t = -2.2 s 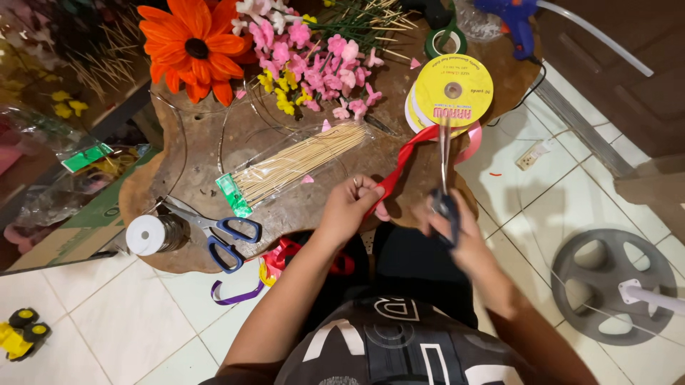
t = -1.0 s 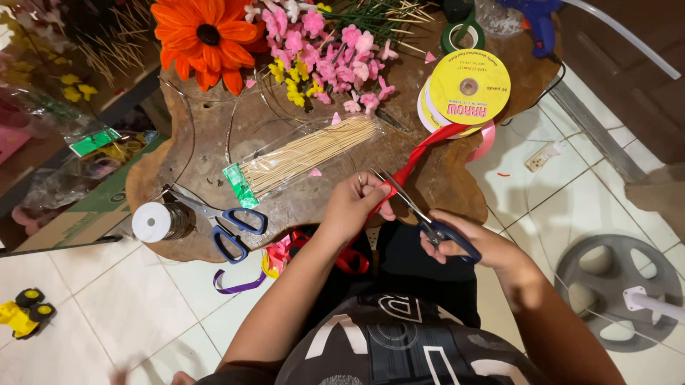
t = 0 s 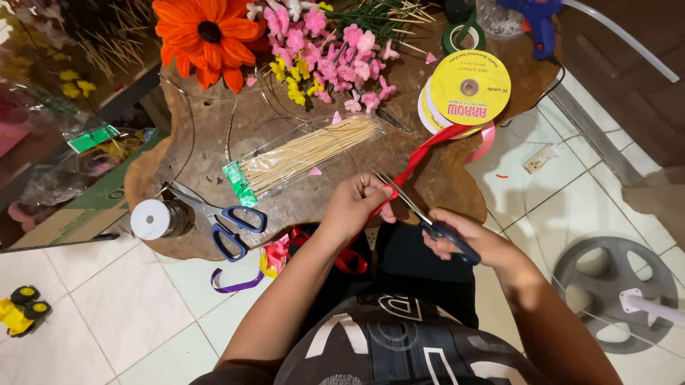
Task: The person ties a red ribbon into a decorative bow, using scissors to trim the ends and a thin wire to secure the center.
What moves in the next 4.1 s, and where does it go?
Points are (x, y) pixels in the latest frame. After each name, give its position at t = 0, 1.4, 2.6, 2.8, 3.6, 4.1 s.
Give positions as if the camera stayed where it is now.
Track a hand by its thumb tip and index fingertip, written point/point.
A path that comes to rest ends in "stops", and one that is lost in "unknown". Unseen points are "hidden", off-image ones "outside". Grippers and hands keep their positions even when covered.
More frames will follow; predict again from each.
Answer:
dark-handled scissors: (426, 221) (417, 213) (405, 201) stops
red ribbon bow: (349, 260) (349, 257) (310, 248) (296, 239) (295, 267) (281, 274)
left hand: (392, 192)/(390, 195) (393, 192)/(392, 194) (419, 252)/(422, 250) (425, 274)/(430, 273) (428, 325)/(445, 312) (429, 318)/(434, 284)
right hand: (433, 245)/(428, 236) (422, 235)/(421, 231) (436, 211)/(429, 203) (444, 290)/(442, 263) (486, 324)/(496, 308) (459, 295)/(470, 292)

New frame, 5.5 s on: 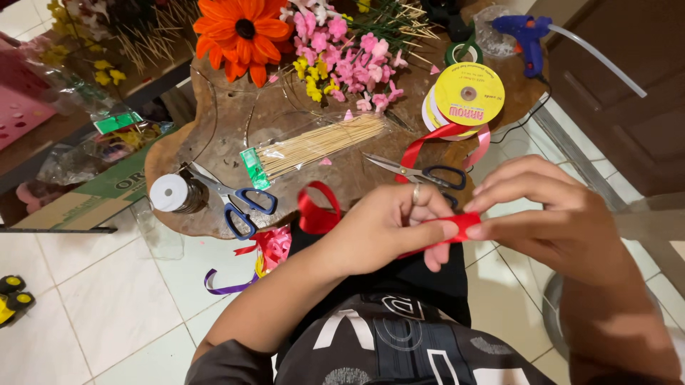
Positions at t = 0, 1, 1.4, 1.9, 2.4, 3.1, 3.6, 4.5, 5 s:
red ribbon bow: (321, 214) (366, 203) (323, 236) (355, 200) (362, 198) (351, 195) (396, 260) (360, 228) (335, 218)
left hand: (456, 230)/(449, 233) (458, 229)/(454, 236) (459, 227)/(460, 225) (460, 218)/(456, 220) (467, 221)/(463, 227) (467, 221)/(463, 224) (466, 244)/(470, 248) (473, 251)/(476, 255) (456, 217)/(451, 222)
right hand: (482, 234)/(465, 232) (472, 224)/(476, 217) (471, 225)/(481, 220) (476, 217)/(485, 213) (479, 215)/(494, 214) (480, 217)/(478, 212) (478, 242)/(487, 251) (479, 239)/(488, 246) (499, 215)/(489, 194)

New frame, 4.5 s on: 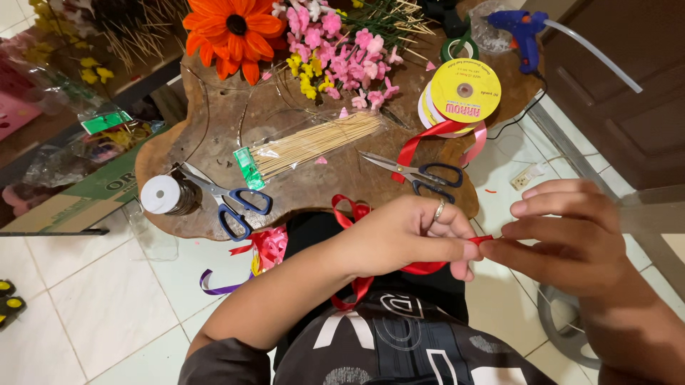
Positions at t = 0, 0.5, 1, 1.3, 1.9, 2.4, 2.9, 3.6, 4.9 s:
dark-handled scissors: (411, 173) (411, 173) (411, 173) (411, 173) (445, 200) (499, 246) (531, 258) (537, 258) (540, 248)
red ribbon bow: (359, 230) (333, 221) (324, 223) (315, 249) (316, 233) (319, 207) (340, 211) (342, 210) (353, 214)
left hand: (475, 253)/(477, 257) (457, 218)/(451, 224) (431, 220)/(431, 212) (391, 250)/(389, 254) (406, 221)/(403, 226) (438, 232)/(431, 232) (460, 242)/(459, 242) (463, 249)/(463, 252) (469, 251)/(466, 254)
right hand: (480, 240)/(489, 247) (501, 215)/(489, 195) (438, 209)/(441, 213) (416, 222)/(416, 214) (459, 229)/(448, 225) (530, 340)/(518, 243) (566, 363)/(557, 257) (565, 349)/(565, 258) (572, 312)/(578, 266)

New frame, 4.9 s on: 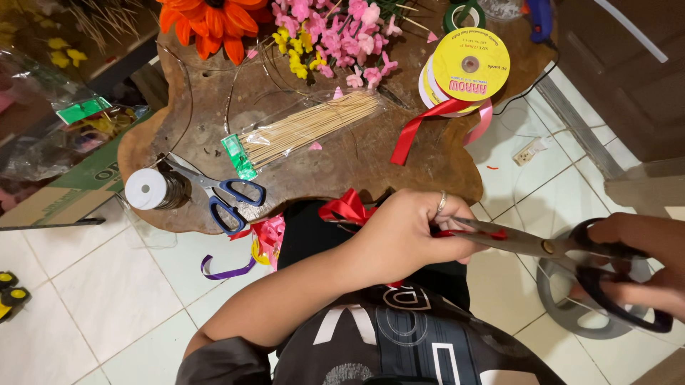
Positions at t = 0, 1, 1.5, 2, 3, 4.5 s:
dark-handled scissors: (554, 249) (416, 158) (400, 155) stops
red ribbon bow: (348, 210) (348, 240) (350, 220) (436, 167) (449, 193) (467, 186)
left hand: (474, 249)/(471, 253) (421, 217)/(424, 216) (452, 281)/(456, 279) (412, 354)/(458, 317) (437, 214)/(414, 136) (462, 196)/(467, 181)
right hand: (579, 301)/(587, 253) (441, 174)/(447, 153) (417, 225)/(415, 194) (444, 182)/(436, 164) (455, 207)/(454, 201) (496, 176)/(488, 157)

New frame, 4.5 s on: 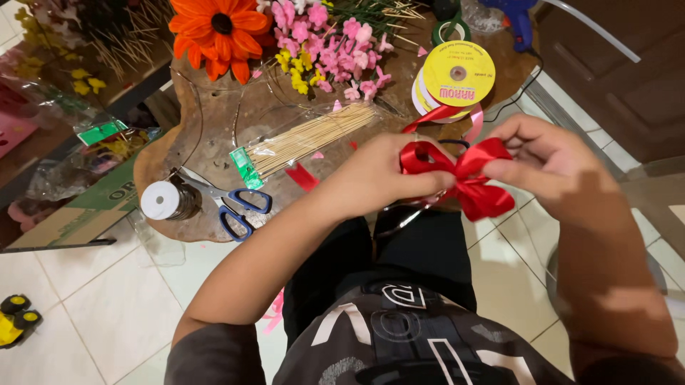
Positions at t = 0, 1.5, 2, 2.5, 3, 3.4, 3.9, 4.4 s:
red ribbon bow: (458, 178) (444, 178) (446, 189) (475, 190) (481, 190) (488, 191) (495, 178) (508, 104)
left hand: (452, 184)/(457, 171) (445, 179)/(438, 158) (446, 199)/(443, 168) (456, 147)/(452, 120) (465, 178)/(405, 191) (456, 160)/(458, 149) (457, 165)/(429, 109) (406, 136)/(400, 93)
right hand: (484, 168)/(476, 151) (486, 175)/(492, 169) (452, 199)/(461, 167) (480, 193)/(488, 153) (492, 197)/(499, 155) (502, 193)/(505, 156) (505, 182)/(515, 148) (519, 107)/(519, 60)

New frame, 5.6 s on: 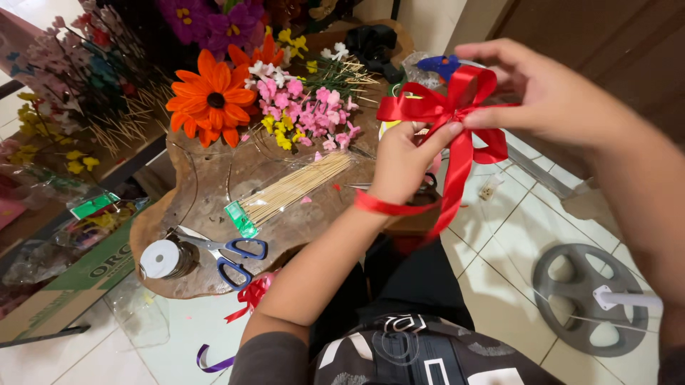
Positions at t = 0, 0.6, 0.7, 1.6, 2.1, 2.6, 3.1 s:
red ribbon bow: (454, 113) (451, 117) (447, 120) (431, 170) (414, 196) (408, 199) (425, 164)
left hand: (456, 127)/(453, 142) (444, 146)/(439, 153) (434, 153)/(430, 163) (365, 217)/(360, 195) (416, 208)/(408, 211) (406, 219)/(403, 201) (368, 193)/(416, 212)
right hand: (469, 122)/(456, 58) (455, 123)/(456, 88) (449, 124)/(455, 100) (440, 165)/(443, 137) (421, 198)/(420, 160) (414, 200)/(411, 155) (434, 158)/(433, 123)

